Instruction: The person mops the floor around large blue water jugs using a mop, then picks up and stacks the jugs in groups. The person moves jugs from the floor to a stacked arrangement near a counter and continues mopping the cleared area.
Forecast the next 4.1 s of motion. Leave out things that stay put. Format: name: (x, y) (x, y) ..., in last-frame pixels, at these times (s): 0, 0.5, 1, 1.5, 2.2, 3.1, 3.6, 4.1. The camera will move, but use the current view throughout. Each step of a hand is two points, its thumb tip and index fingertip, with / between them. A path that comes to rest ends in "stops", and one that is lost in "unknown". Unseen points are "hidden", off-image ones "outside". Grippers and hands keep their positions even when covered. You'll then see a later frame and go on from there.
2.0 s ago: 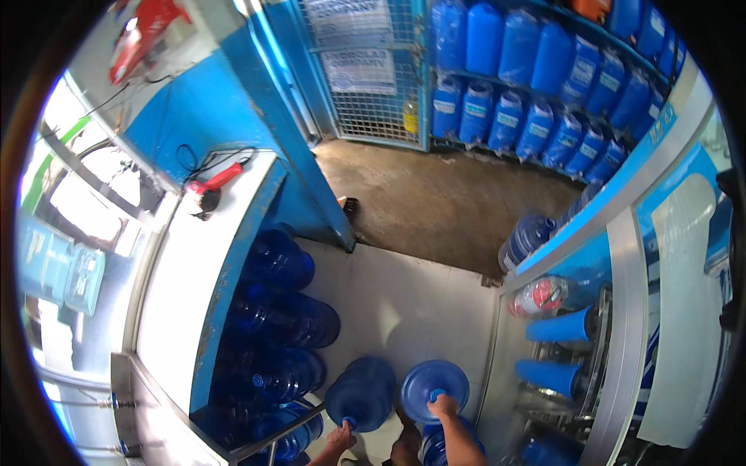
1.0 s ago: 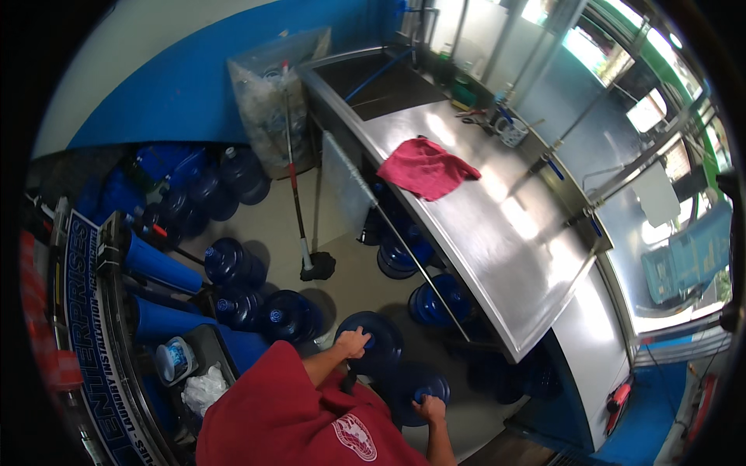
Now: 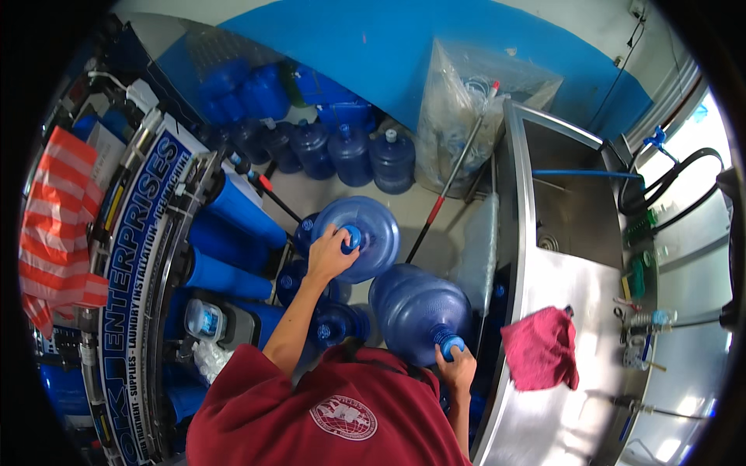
large blue water jug: (356, 238) (336, 218) (345, 170) (373, 182) (406, 187) (412, 196) (426, 201) (424, 202)
large blue water jug: (421, 315) (441, 228) (410, 179) (435, 204) (452, 209) (467, 202) stops
mop with gray and red handle: (442, 200) (442, 200) (442, 200) (442, 200) (442, 200) (445, 238) (451, 229) (434, 192)
left hand: (357, 248)/(344, 243) (324, 180)/(307, 181) (352, 150)/(338, 148) (369, 184)/(364, 176) (396, 188)/(402, 180) (411, 194)/(417, 184) (430, 200)/(437, 191) (417, 248)/(421, 227)
right hand: (438, 347)/(451, 356) (464, 263)/(473, 275) (424, 182)/(433, 194) (430, 200)/(439, 206) (450, 203)/(457, 207) (467, 177)/(467, 183) (482, 194)/(482, 206) (572, 149)/(562, 163)

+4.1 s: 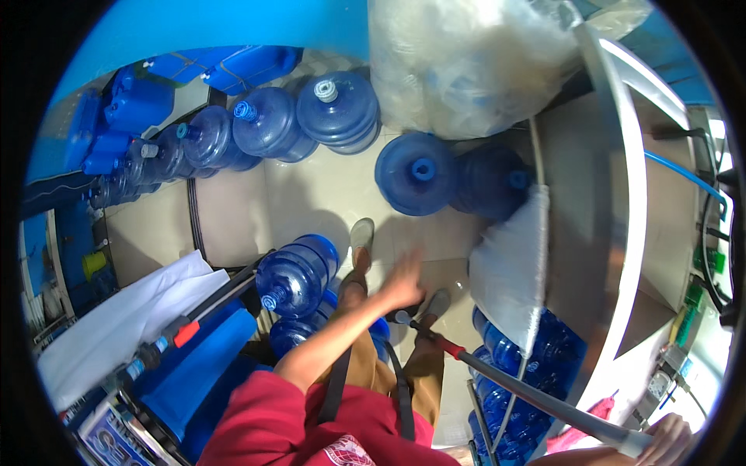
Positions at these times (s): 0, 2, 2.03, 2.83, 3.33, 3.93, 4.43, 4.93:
mop with gray and red handle: (478, 365) (240, 255) (234, 249) (93, 216) hidden (66, 225) (51, 229) (55, 241)
left hand: (430, 287)/(426, 246) (315, 240)/(307, 231) (307, 237)/(294, 227) (190, 184)/(195, 200) (88, 169)/(92, 178) (119, 203)/(121, 211) (104, 197)/(104, 203) (92, 200)/(95, 205)

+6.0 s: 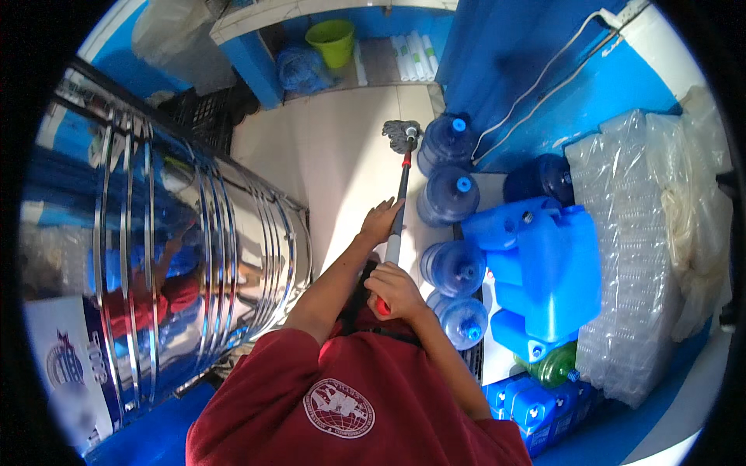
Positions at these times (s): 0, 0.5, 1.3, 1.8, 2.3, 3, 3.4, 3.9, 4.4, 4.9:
mop with gray and red handle: (401, 198) (410, 126) (336, 137) (294, 141) (402, 219) (407, 339) (367, 446) (389, 461) (418, 441) (396, 439)
left hand: (403, 227)/(402, 198) (421, 159)/(427, 140) (371, 181)/(371, 176) (306, 171)/(304, 165) (409, 277)/(414, 270) (381, 316)/(383, 306) (347, 382)/(353, 383) (355, 416)/(362, 414) (381, 379)/(381, 379) (363, 374)/(360, 377)
right hand: (372, 303)/(372, 290) (407, 181)/(407, 179) (437, 154)/(423, 159) (334, 166)/(330, 159) (521, 361)/(513, 346) outside outside outside outside outside

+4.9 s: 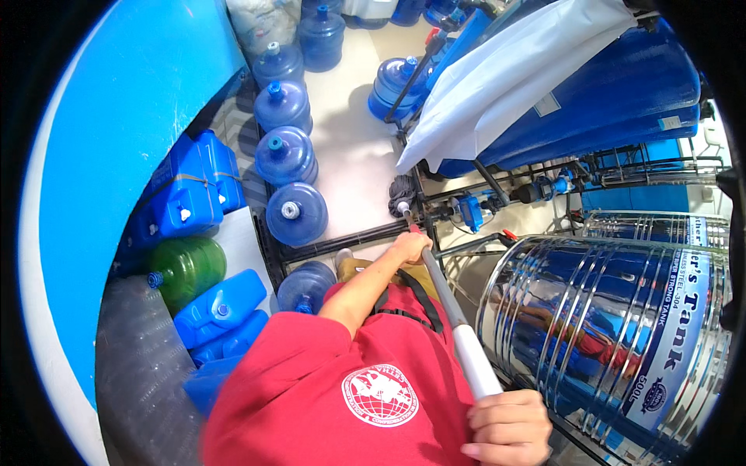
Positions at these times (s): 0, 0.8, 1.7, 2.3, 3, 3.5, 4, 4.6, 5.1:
mop with gray and red handle: (424, 249) (349, 125) (381, 21) outside outside outside outside outside outside
left hand: (423, 257)/(424, 251) (365, 175)/(345, 147) (385, 73)/(383, 72) (360, 34)/(360, 20) outside outside outside outside outside
right hand: (486, 445)/(473, 441) (386, 238)/(372, 232) (382, 35)/(384, 29) (343, 9)/(344, 6) outside outside outside outside outside

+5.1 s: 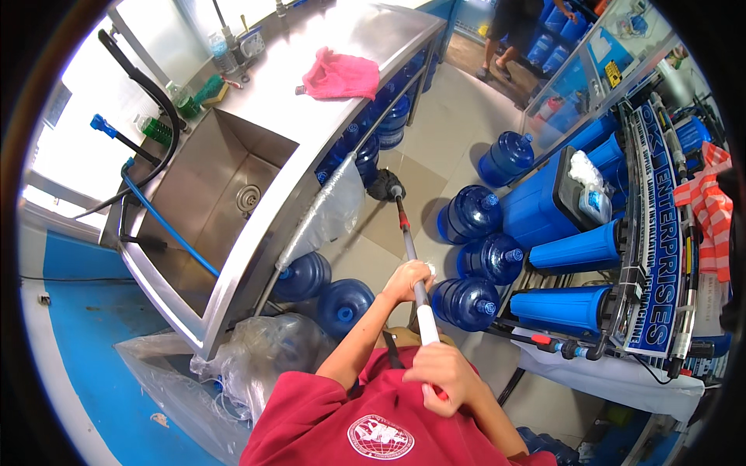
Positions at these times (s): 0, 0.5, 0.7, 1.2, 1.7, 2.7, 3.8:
mop with gray and red handle: (411, 250) (428, 251) (461, 308) (532, 381) (523, 351) (497, 236) (477, 177)
left hand: (433, 279)/(422, 281) (442, 274)/(427, 276) (471, 322)/(448, 320) (514, 406)/(495, 396) (506, 375)/(494, 371) (521, 313)/(519, 305) (468, 225)/(469, 221)
right hand: (428, 388)/(416, 379) (435, 370)/(421, 362) (492, 428)/(472, 422) outside (567, 455)/(555, 457) (624, 356)/(608, 364) (563, 248)/(553, 251)

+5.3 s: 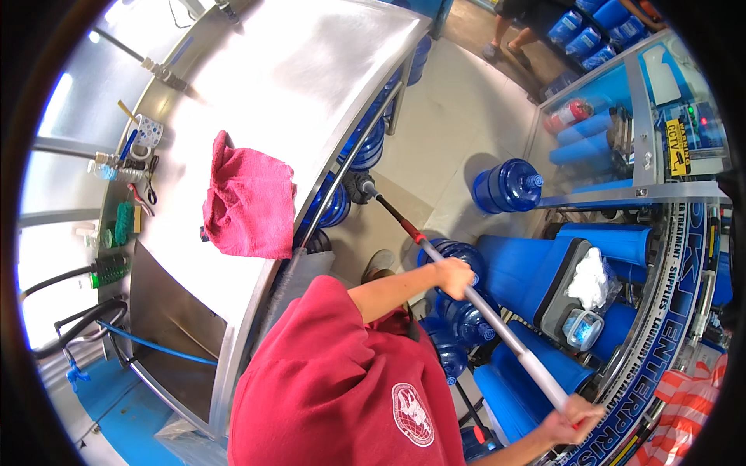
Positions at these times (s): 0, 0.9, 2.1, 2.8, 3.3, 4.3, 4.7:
mop with gray and red handle: (436, 255) (407, 216) (489, 370) (457, 274) (461, 222) (479, 252) (434, 254)
left hand: (466, 299)/(459, 291) (413, 245)/(410, 239) (462, 366)/(464, 360) (436, 277)/(447, 262) (467, 246)/(461, 241) (480, 294)/(474, 289) (436, 293)/(433, 293)
right hand: (598, 411)/(591, 413) (553, 337)/(548, 340) outside (499, 406)/(491, 401) (556, 383)/(535, 374) (600, 424)/(595, 427) (608, 398)/(602, 395)

